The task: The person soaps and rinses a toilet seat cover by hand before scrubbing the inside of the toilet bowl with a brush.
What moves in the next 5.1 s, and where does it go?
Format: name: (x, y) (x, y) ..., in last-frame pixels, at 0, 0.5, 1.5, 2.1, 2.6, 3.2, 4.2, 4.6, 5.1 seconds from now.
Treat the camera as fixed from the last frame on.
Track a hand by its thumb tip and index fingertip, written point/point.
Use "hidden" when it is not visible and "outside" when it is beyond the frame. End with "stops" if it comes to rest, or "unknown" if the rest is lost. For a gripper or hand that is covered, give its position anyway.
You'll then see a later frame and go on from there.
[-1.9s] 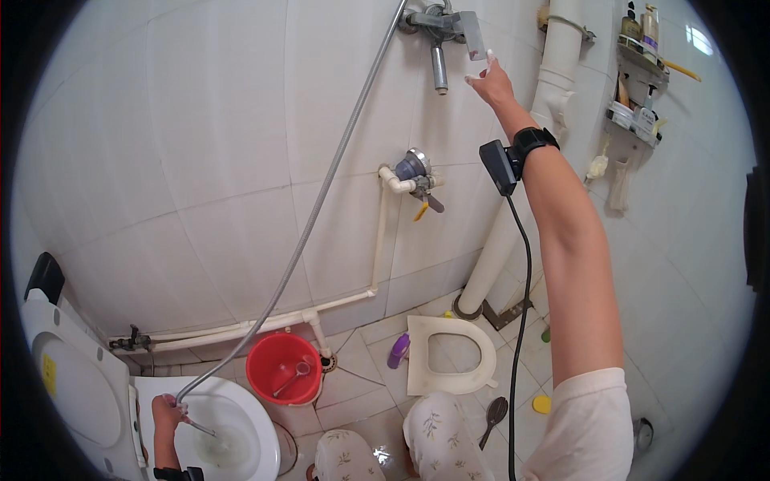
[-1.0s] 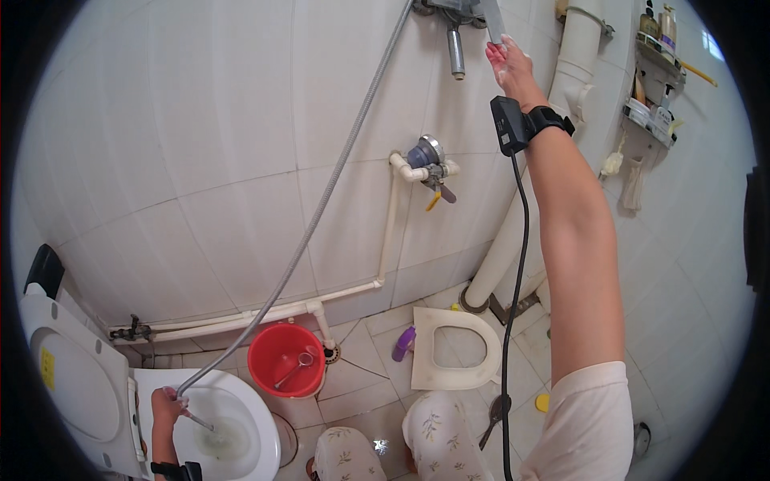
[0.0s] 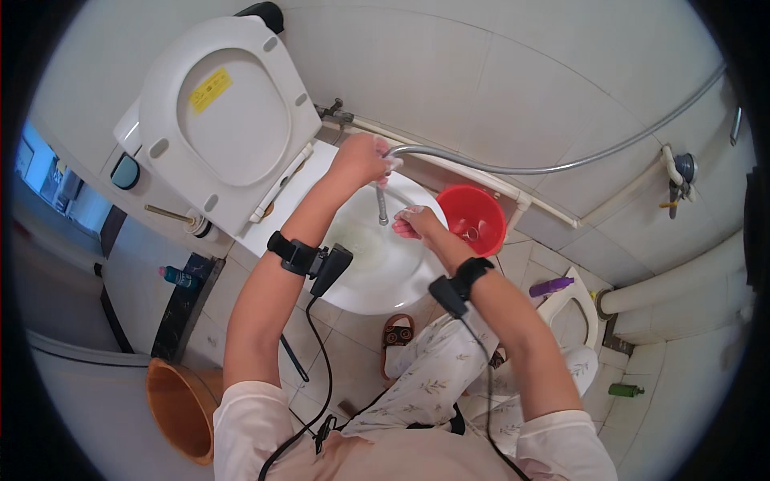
silver flexible shower hose: (563, 166) (541, 169) (527, 167) (531, 172) (536, 175) (540, 182) (530, 205) (521, 212) (526, 206)
left hand: (396, 165)/(384, 164) (401, 162)/(385, 156) (395, 174)/(386, 165) (401, 180)/(388, 177) (407, 184)/(396, 174) (409, 189)/(400, 186) (333, 203)/(342, 205) (343, 216)/(351, 216) (360, 224)/(363, 228)
right hand: (398, 215)/(395, 220) (375, 222)/(372, 221) (363, 232)/(364, 237) (358, 253)/(365, 252) (382, 217)/(369, 229) (383, 219)/(374, 231) (372, 221)/(370, 225) (362, 223)/(359, 224) (361, 220)/(361, 220)

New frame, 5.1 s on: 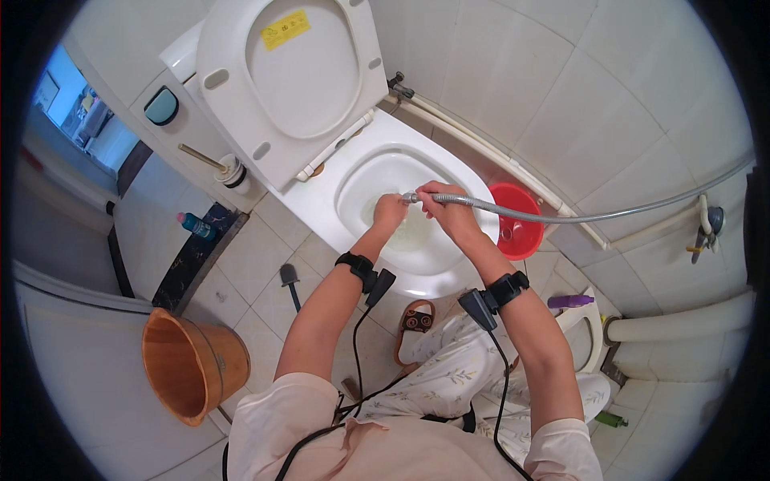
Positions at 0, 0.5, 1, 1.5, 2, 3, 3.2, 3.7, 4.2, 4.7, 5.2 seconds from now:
silver flexible shower hose: (582, 219) (576, 226) (583, 220) (576, 217) (572, 196) (549, 176) (538, 209) (527, 198) (531, 207) (550, 176) (589, 228)
left hand: (406, 202)/(407, 207) (392, 183)/(398, 195) (415, 213)/(417, 204) (415, 189)/(408, 196) (432, 184)/(425, 207) (391, 193)/(377, 198) (374, 202)/(364, 202) (344, 216)/(336, 187) (366, 174)/(361, 144) (393, 150)/(388, 125) (455, 188)/(453, 160)
right hand: (420, 198)/(418, 198) (413, 207)/(410, 210) (424, 195)/(423, 200) (417, 194)/(418, 195) (406, 202)/(399, 197) (407, 201)/(406, 186) (385, 209)/(385, 198) (384, 165)/(390, 164) (381, 165)/(386, 163) (424, 144)/(427, 142) (471, 163)/(474, 160)

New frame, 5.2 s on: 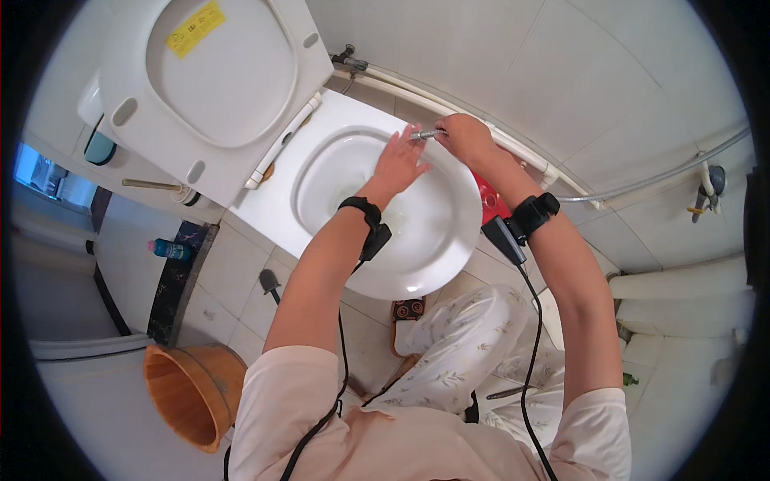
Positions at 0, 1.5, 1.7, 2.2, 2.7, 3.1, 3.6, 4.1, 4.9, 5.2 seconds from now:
silver flexible shower hose: (585, 198) (605, 211) (601, 193) (615, 238) (609, 235) (576, 231) (538, 252) (496, 199) (486, 186) (516, 214)
left hand: (426, 164)/(420, 133) (477, 207)/(466, 181) (469, 233)/(469, 206) (434, 269)/(432, 240) (459, 256)/(463, 236) (373, 274)/(371, 259) (315, 239)/(313, 224) (287, 210)/(258, 200) (327, 242)/(316, 215) (317, 207)/(321, 192)
right hand: (439, 136)/(442, 132) (477, 179)/(479, 174) (472, 191)/(473, 186) (474, 232)/(474, 227) (473, 242)/(473, 235) (420, 270)/(420, 263) (371, 263)/(372, 256) (306, 202)/(310, 196) (292, 206)/(292, 197) (337, 221)/(336, 209)

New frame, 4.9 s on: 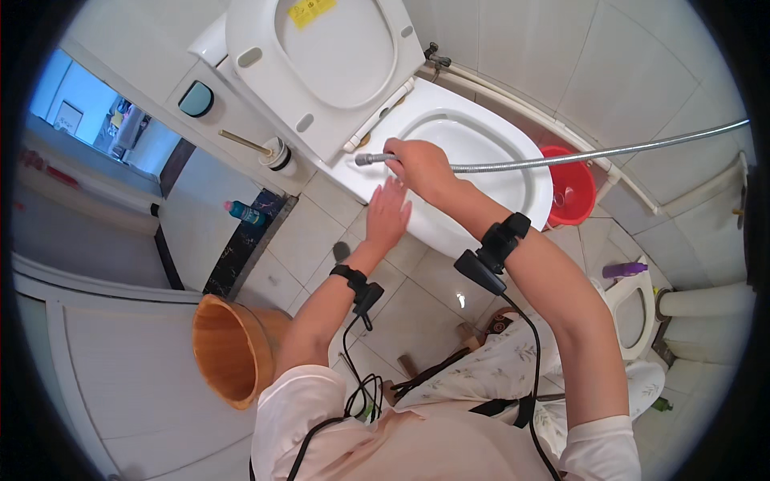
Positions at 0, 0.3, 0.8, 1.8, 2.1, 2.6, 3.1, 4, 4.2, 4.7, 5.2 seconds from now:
silver flexible shower hose: (558, 159) (583, 192) (627, 184) (632, 200) (636, 220) (623, 178) (629, 214) (615, 175) (625, 175) (631, 170) (628, 177)
left hand: (413, 211)/(406, 185) (410, 173)/(414, 162) (472, 187)/(474, 196) (491, 204)/(492, 199) (472, 179)/(474, 178) (442, 168)/(451, 169) (455, 173)/(458, 182) (463, 178)/(462, 173) (475, 177)/(474, 171) (485, 182)/(484, 175) (483, 183)/(480, 178)
right hand: (393, 162)/(394, 155) (427, 186)/(427, 177) (464, 153)/(461, 164) (457, 181)/(460, 191) (451, 183)/(454, 194) (468, 194)/(473, 191) (474, 186)/(477, 181) (467, 202)/(470, 200) (458, 188)/(454, 195) (471, 175)/(465, 172) (458, 183)/(454, 191)

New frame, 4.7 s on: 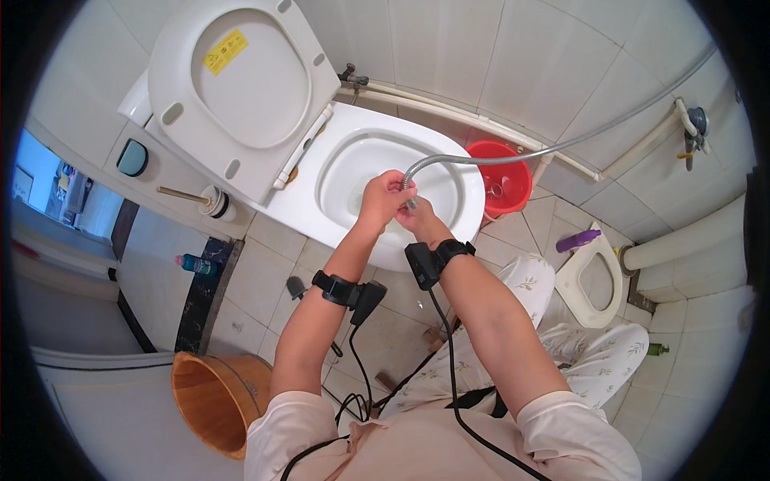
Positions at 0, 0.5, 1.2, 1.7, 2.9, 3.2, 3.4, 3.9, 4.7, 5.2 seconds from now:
silver flexible shower hose: (556, 148) (554, 155) (552, 158) (546, 155) (537, 146) (530, 155) (526, 158) (519, 146) (554, 154) (565, 162)
left hand: (411, 192)/(409, 186) (410, 194)/(406, 190) (407, 193)/(405, 188) (398, 187)/(396, 183) (168, 56)/(172, 49) (159, 57)/(165, 46) (158, 59)/(164, 49) (153, 57)/(161, 51) (357, 186)/(357, 182) (399, 191)/(403, 193)
right hand: (399, 187)/(393, 186) (388, 197)/(386, 206) (394, 201)/(393, 210) (394, 198)/(390, 189) (398, 187)/(398, 194) (401, 182)/(401, 188) (403, 183)/(404, 190) (397, 184)/(399, 190) (413, 183)/(414, 186) (420, 175)/(417, 177)

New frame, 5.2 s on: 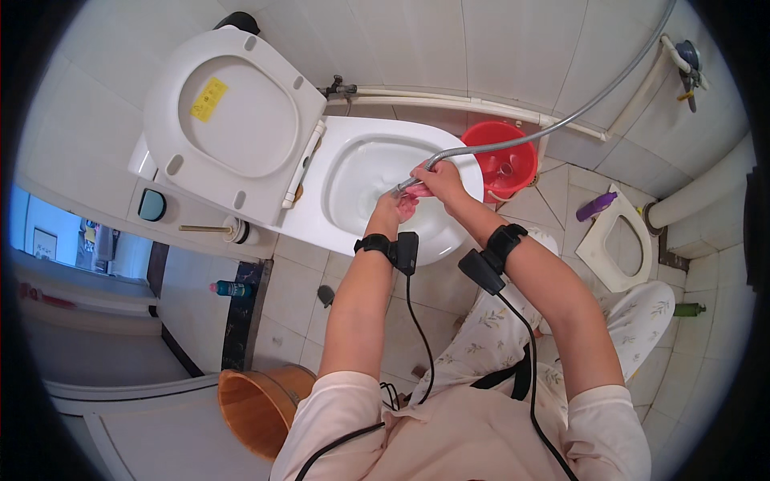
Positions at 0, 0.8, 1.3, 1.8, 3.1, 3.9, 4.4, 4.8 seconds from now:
silver flexible shower hose: (553, 127) (537, 119) (545, 119) (552, 112) (545, 116) (522, 100) (573, 83) (558, 105)
left hand: (400, 189)/(404, 191) (405, 198)/(403, 205) (401, 192)/(400, 185) (398, 187)/(394, 187) (389, 190)/(387, 189) (342, 195)/(337, 193) (369, 204)/(369, 202) (366, 206)/(359, 206)
right hand: (408, 173)/(407, 175) (398, 177)/(397, 180) (395, 175)/(401, 178) (395, 192)/(387, 196) (394, 206)/(401, 206) (546, 128)/(554, 123) unknown

